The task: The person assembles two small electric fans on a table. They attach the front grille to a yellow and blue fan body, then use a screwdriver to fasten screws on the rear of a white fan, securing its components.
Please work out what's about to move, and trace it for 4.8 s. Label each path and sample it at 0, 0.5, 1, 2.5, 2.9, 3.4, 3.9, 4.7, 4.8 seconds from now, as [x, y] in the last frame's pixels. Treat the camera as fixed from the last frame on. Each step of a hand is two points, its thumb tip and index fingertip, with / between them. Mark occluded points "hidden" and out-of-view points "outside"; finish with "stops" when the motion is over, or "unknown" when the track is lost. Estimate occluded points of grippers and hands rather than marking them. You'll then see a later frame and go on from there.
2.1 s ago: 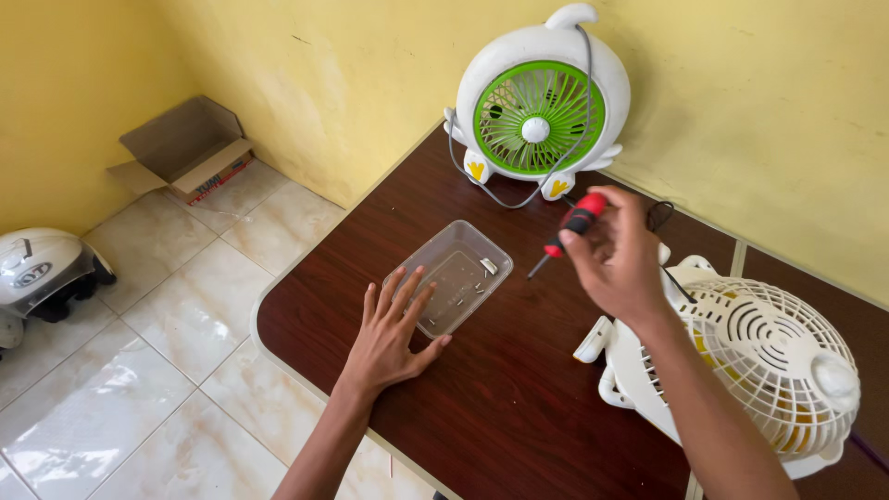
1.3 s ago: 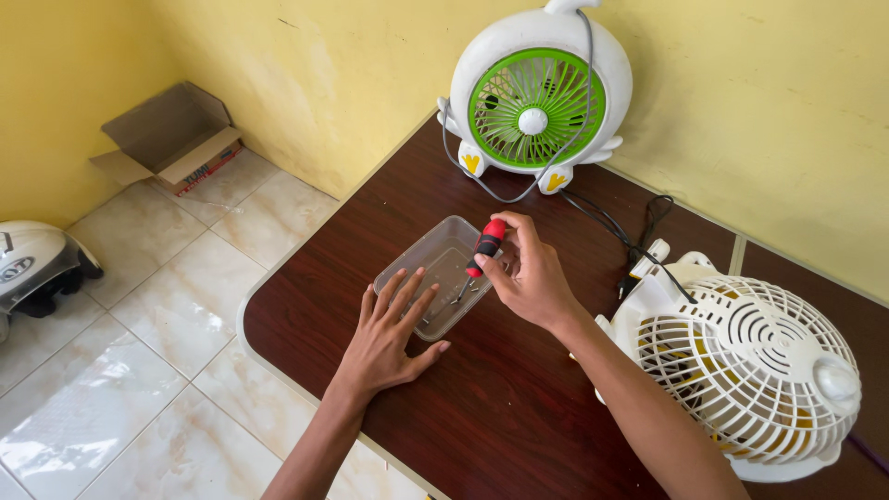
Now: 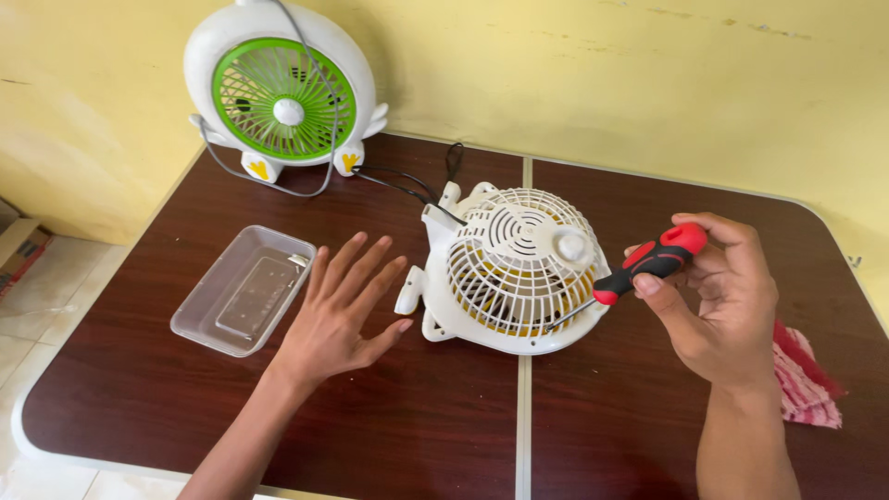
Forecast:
red and black screwdriver: [636, 271] [714, 294] [692, 304] [614, 312] [616, 314] [615, 312] [611, 315] [598, 312] [600, 311]
white fan with yellow blades: [511, 267] [523, 264] [525, 258] [530, 242] stops
small metal screw: [547, 329] [614, 342] [596, 352] [540, 324] stops
left hand: [404, 323]/[399, 259] [510, 295]/[536, 236] [560, 280]/[553, 221] [544, 281]/[559, 221] stops
right hand: [642, 274]/[681, 221] [722, 300]/[770, 247] [698, 305]/[744, 261] [622, 321]/[660, 291] [619, 324]/[656, 291] [617, 321]/[653, 290] [612, 325]/[648, 293] [603, 322]/[633, 297] [623, 322]/[637, 291]

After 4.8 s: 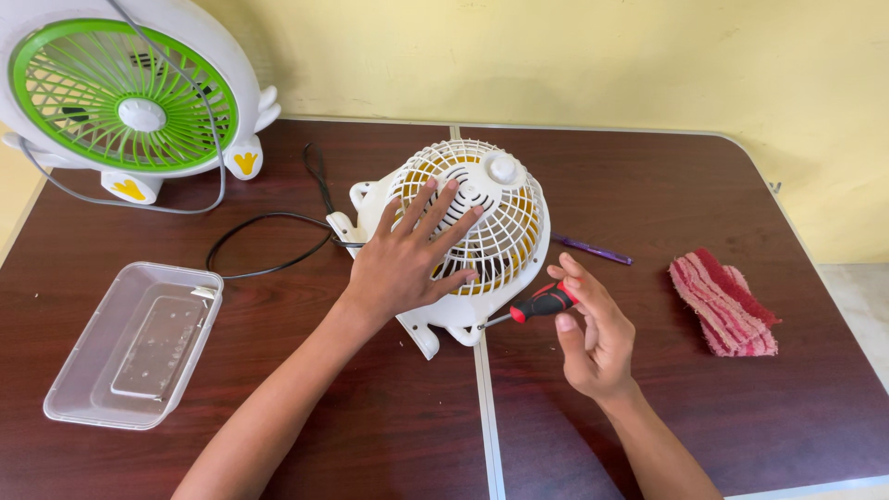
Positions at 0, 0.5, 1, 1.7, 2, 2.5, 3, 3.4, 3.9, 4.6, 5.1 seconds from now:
red and black screwdriver: [536, 306] [535, 316] [530, 318] [528, 321] [523, 318] [527, 318] [528, 316] [525, 321] [522, 323] [501, 324] [505, 307]
right hand: [561, 313]/[571, 278] [570, 324]/[569, 292] [565, 328]/[562, 297] [546, 332]/[552, 300] [543, 330]/[546, 303] [543, 327]/[547, 304] [545, 327]/[563, 293] [556, 328]/[556, 301] [543, 336]/[546, 314] [530, 331]/[507, 311] [537, 308]/[515, 283]

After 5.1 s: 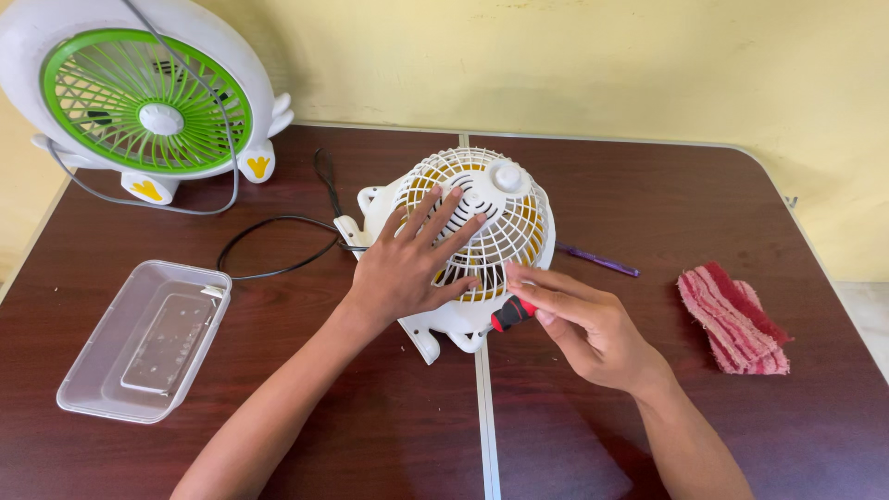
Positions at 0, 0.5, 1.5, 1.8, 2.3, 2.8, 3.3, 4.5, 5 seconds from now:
red and black screwdriver: [510, 314] [509, 315] [505, 321] [506, 315] [502, 325] [504, 322] [522, 310] [234, 287] [169, 295]
left hand: [478, 281]/[483, 215] [479, 279]/[483, 214] [481, 281]/[484, 214] [480, 282]/[484, 215] [479, 282]/[485, 215] [479, 282]/[483, 215] [479, 283]/[485, 217] outside outside
right hand: [542, 316]/[519, 291] [538, 317]/[517, 293] [517, 321]/[510, 299] [535, 320]/[518, 290] [525, 331]/[508, 307] [522, 327]/[507, 303] [514, 316]/[531, 279] [254, 281]/[247, 247] [175, 295]/[161, 267]

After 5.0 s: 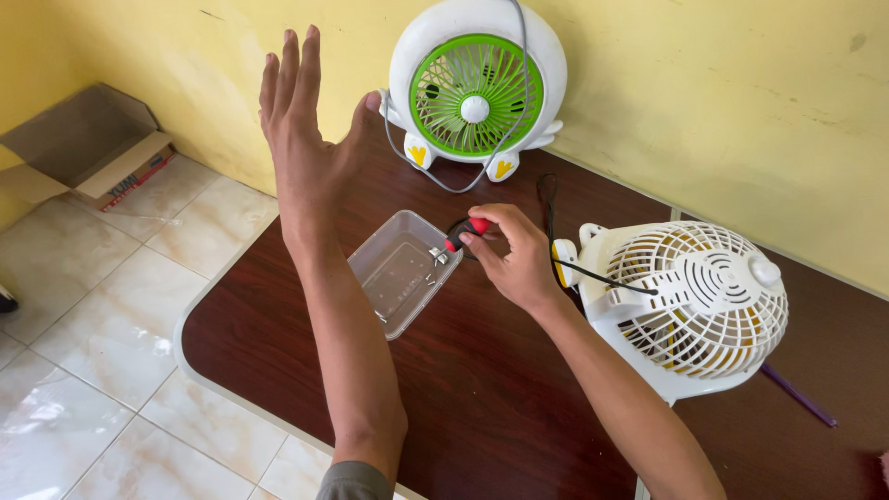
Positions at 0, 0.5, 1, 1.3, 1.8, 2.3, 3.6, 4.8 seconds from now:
red and black screwdriver: [463, 235] [544, 237] outside outside outside outside outside outside
white fan with yellow blades: [681, 303] [681, 303] [681, 303] [681, 303] [694, 307] [701, 294] [705, 298] [699, 302]
small metal screw: hidden [483, 263] [797, 374] outside outside outside [852, 364] [825, 365]
left hand: [381, 98]/[310, 31] [450, 113]/[406, 41] [631, 225]/[642, 148] [756, 319]/[762, 238] [802, 333]/[781, 249] [743, 340]/[777, 286] [796, 318]/[811, 276] [793, 322]/[807, 279]
right hand: [464, 236]/[471, 212] [560, 232]/[579, 205] outside outside outside outside outside outside

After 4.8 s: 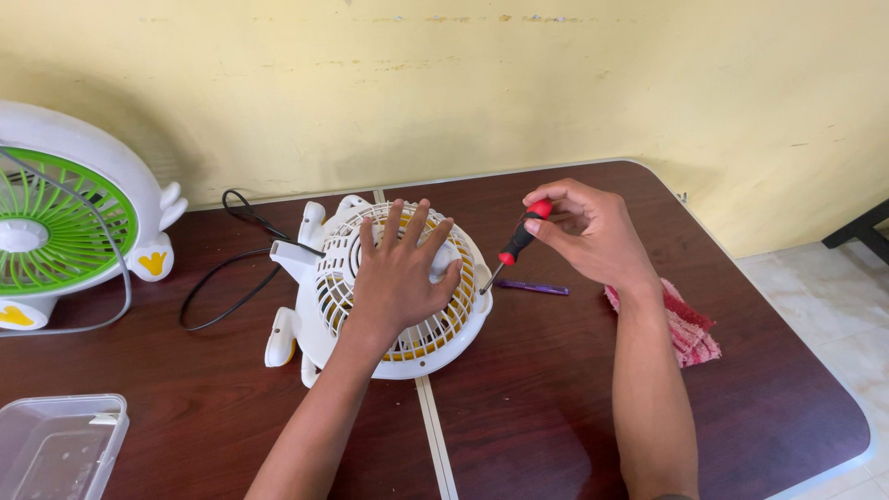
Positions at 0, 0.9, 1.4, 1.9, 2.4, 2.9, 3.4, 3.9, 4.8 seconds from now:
red and black screwdriver: [520, 240] [510, 243] [501, 253] [497, 254] [501, 254] [502, 251] [494, 259] [499, 254] [502, 248]
right hand: [528, 223]/[528, 202] [516, 232]/[516, 209] [502, 241]/[501, 217] [511, 245]/[485, 212] [513, 244]/[488, 210] [510, 237]/[486, 206] [501, 246]/[483, 223] [504, 232]/[494, 211] [510, 244]/[496, 199]

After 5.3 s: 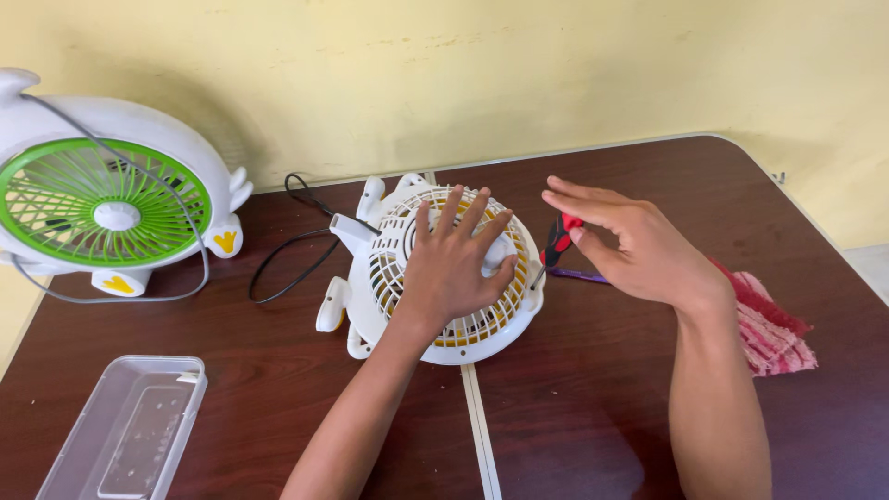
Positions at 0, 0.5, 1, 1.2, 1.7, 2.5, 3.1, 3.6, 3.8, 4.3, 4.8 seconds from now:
right hand: [565, 233]/[541, 192] [564, 239]/[535, 198] [562, 234]/[533, 198] [571, 232]/[545, 188] [562, 234]/[536, 194] [556, 230]/[533, 195] [558, 236]/[535, 208] [557, 242]/[536, 203] [558, 242]/[531, 202] [568, 245]/[549, 209] [563, 239]/[537, 195]

